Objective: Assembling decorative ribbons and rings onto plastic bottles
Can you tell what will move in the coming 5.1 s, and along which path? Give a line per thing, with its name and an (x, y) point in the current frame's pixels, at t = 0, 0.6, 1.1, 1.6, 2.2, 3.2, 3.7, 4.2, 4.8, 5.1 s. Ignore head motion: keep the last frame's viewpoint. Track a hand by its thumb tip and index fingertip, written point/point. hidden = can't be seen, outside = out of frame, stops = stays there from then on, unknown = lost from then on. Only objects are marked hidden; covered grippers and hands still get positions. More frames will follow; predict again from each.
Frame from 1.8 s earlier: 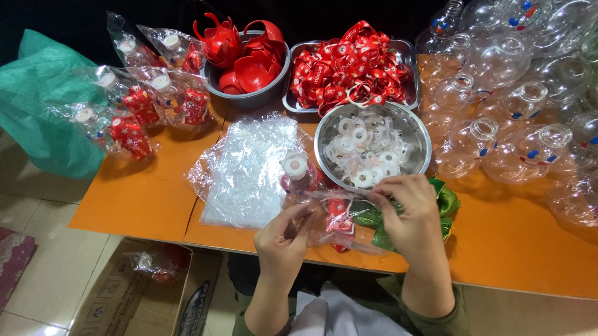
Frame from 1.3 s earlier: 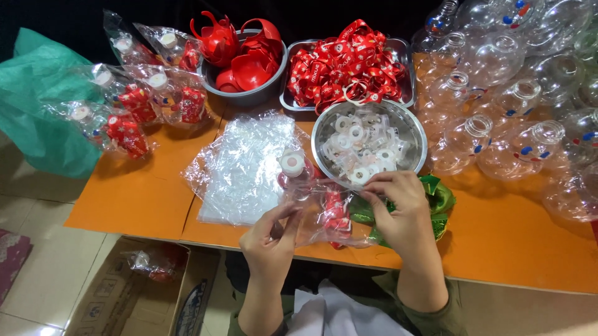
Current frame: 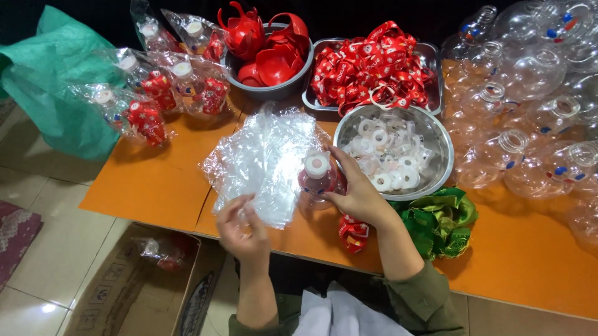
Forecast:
clear snowman bottle with white cap: (320, 179) (321, 180) (322, 184) (335, 219) (341, 218) (346, 226) (385, 220) (376, 194) (372, 198) (370, 201)
clear plastic bag: (266, 189) (279, 177) (278, 173) (285, 171) (297, 175) (302, 179) (303, 178) (298, 179) stops
left hand: (249, 204)/(242, 202) (305, 193)/(300, 173) (260, 187)/(259, 169) (284, 198)/(291, 180) (301, 199)/(305, 181) (302, 199)/(311, 192) (298, 192)/(303, 180) (318, 204)/(314, 183) (306, 205)/(324, 185) (304, 209)/(319, 175)
right hand: (320, 197)/(328, 146) (312, 203)/(319, 162) (316, 207)/(320, 166) (334, 254)/(336, 192) (342, 246)/(338, 193) (343, 253)/(343, 203) (392, 239)/(410, 181) (389, 212)/(427, 178) (376, 215)/(420, 184) (371, 220)/(415, 178)

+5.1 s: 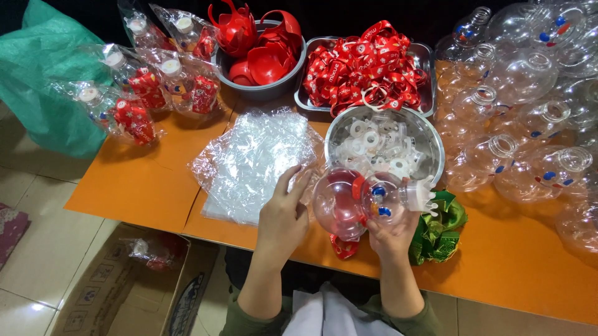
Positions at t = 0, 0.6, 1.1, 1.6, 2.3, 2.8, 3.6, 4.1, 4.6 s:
clear snowman bottle with white cap: (364, 201) (374, 198) (366, 194) (360, 196) (359, 190) (343, 193) (343, 195) (346, 197) (354, 192)
clear plastic bag: (290, 175) (287, 178) (282, 173) (280, 182) (261, 206) (262, 180) (266, 177) (269, 174) (274, 172)
left hand: (298, 208)/(313, 173) (302, 203)/(311, 171) (308, 206)/(316, 174) (306, 200)/(319, 173) (320, 211)/(337, 178) (288, 199)/(287, 184) (284, 188)/(297, 182) (279, 188)/(289, 155) (303, 191)/(313, 164)
right hand: (366, 219)/(410, 177) (402, 216)/(408, 172) (378, 213)/(401, 178) (358, 220)/(399, 182) (356, 217)/(404, 182) (339, 218)/(385, 184) (338, 215)/(380, 182) (341, 221)/(387, 186) (386, 203)/(379, 180)

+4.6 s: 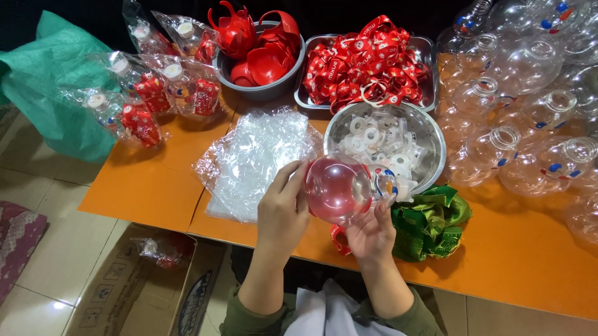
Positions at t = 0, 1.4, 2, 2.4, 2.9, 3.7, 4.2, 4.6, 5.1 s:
clear snowman bottle with white cap: (353, 189) (356, 180) (364, 181) (344, 191) (322, 187) (307, 176) (308, 173) (311, 173) (323, 168)
clear plastic bag: (271, 170) (280, 145) (288, 147) (276, 157) (269, 159) (279, 154) (294, 158) (310, 171) (327, 181)
left hand: (300, 189)/(309, 161) (351, 199)/(361, 182) (307, 225)/(276, 220) (297, 218)/(304, 166) (275, 195)/(300, 164) (283, 187)/(301, 163) (307, 195)/(312, 172) (348, 204)/(346, 191) (340, 226)/(346, 204)
right hand: (386, 199)/(379, 176) (360, 206)/(390, 172) (371, 211)/(408, 176) (349, 218)/(391, 183) (363, 234)/(369, 179) (325, 216)/(348, 189) (329, 210)/(348, 181) (328, 196)/(352, 177) (353, 209)/(374, 182)

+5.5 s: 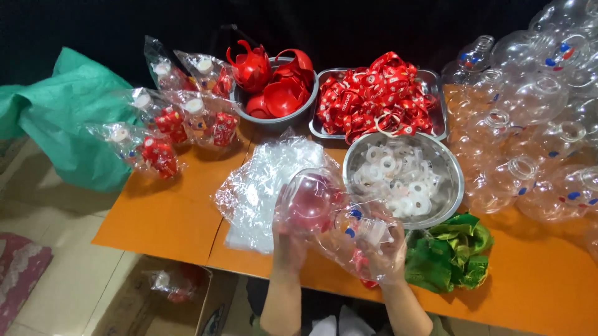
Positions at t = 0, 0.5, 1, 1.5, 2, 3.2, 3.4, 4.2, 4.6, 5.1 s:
clear snowman bottle with white cap: (329, 211) (329, 210) (329, 207) (318, 203) (301, 197) (313, 225) stops
clear plastic bag: (340, 224) (349, 229) (340, 214) (327, 203) (306, 192) (321, 223) stops
red patterned ribbon with white ring: (365, 266) (365, 266) (365, 266) (365, 266) (365, 266) (365, 266) (365, 266) (368, 252) (368, 253) (391, 256)
left hand: (298, 207)/(287, 184) (324, 229)/(326, 209) (231, 223)/(277, 183) (299, 238)/(296, 191) (285, 231)/(301, 202) (329, 251)/(282, 190) (331, 251)/(294, 199) (328, 246)/(289, 197) (326, 251)/(282, 195) (329, 248)/(282, 195)
right hand: (358, 240)/(373, 218) (352, 238)/(364, 212) (355, 226)/(363, 189) (350, 212)/(346, 170) (357, 189)/(357, 172) (342, 212)/(342, 214) (341, 227)/(344, 206) (361, 245)/(380, 238) (362, 241)/(368, 235) (386, 252)/(388, 239)

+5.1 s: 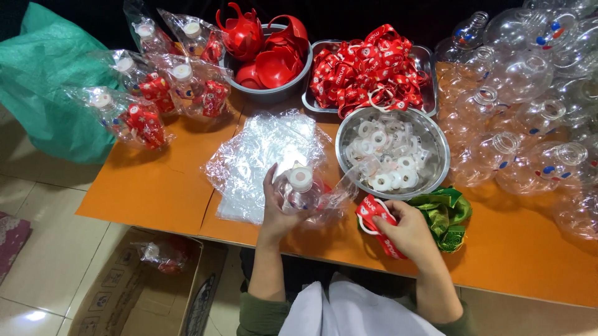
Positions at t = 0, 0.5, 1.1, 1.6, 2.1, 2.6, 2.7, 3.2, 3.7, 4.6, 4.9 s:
clear snowman bottle with white cap: (304, 194) (312, 197) (312, 195) (313, 198) (307, 194) (307, 193) (307, 191) (307, 194) (316, 199) (321, 202) (320, 202)
clear plastic bag: (317, 194) (324, 196) (320, 196) (318, 200) (315, 197) (315, 195) (315, 193) (316, 195) (324, 199) (332, 198) (331, 198)
red patterned ribbon with white ring: (379, 225) (368, 169) (327, 180) (323, 189) (314, 188) (317, 176) (319, 178) (328, 185) (341, 194) (353, 190) (349, 189)
left hand: (320, 217)/(274, 165) (321, 215)/(289, 162) (315, 223)/(294, 165) (320, 221)/(299, 167) (320, 221)/(298, 168) (319, 220)/(296, 170) (318, 220)/(295, 169) (316, 221)/(292, 169) (290, 208)/(297, 155) (285, 173)/(299, 173) (286, 173)/(301, 179)
right hand: (375, 222)/(376, 210) (367, 167)/(364, 163) (347, 163)/(349, 178) (348, 180)/(346, 181) (330, 188)/(324, 190) (347, 178)/(338, 161) (342, 180)/(339, 175) (353, 139)/(345, 138) (356, 178)/(358, 174) (379, 178)/(379, 173) (384, 174)/(378, 171)

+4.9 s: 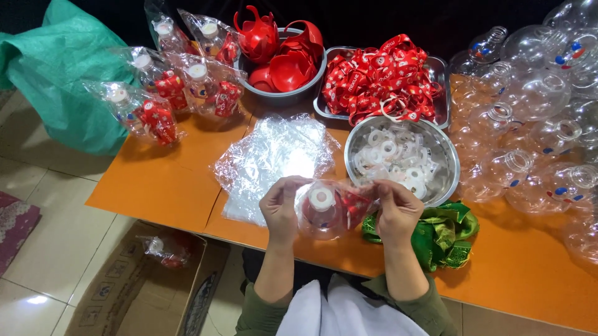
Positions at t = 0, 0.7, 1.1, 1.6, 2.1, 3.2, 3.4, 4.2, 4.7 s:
red patterned ribbon with white ring: (352, 205) (355, 207) (359, 210) (359, 216) (356, 214) (355, 208) (355, 206) (352, 213) (350, 210)
left hand: (290, 179)/(304, 185) (290, 186)/(299, 191) (296, 188)/(299, 194) (291, 188)/(295, 200) (288, 198)/(286, 211) (300, 197)/(299, 196) (298, 192)/(299, 190) (321, 201)/(323, 199) (301, 190)/(307, 172)
right hand: (388, 185)/(383, 182) (385, 187)/(380, 185) (387, 191)/(380, 192) (390, 192)/(385, 192) (385, 189)/(391, 195) (367, 206)/(369, 200) (372, 202)/(372, 202) (352, 208)/(349, 192) (360, 207)/(362, 172)

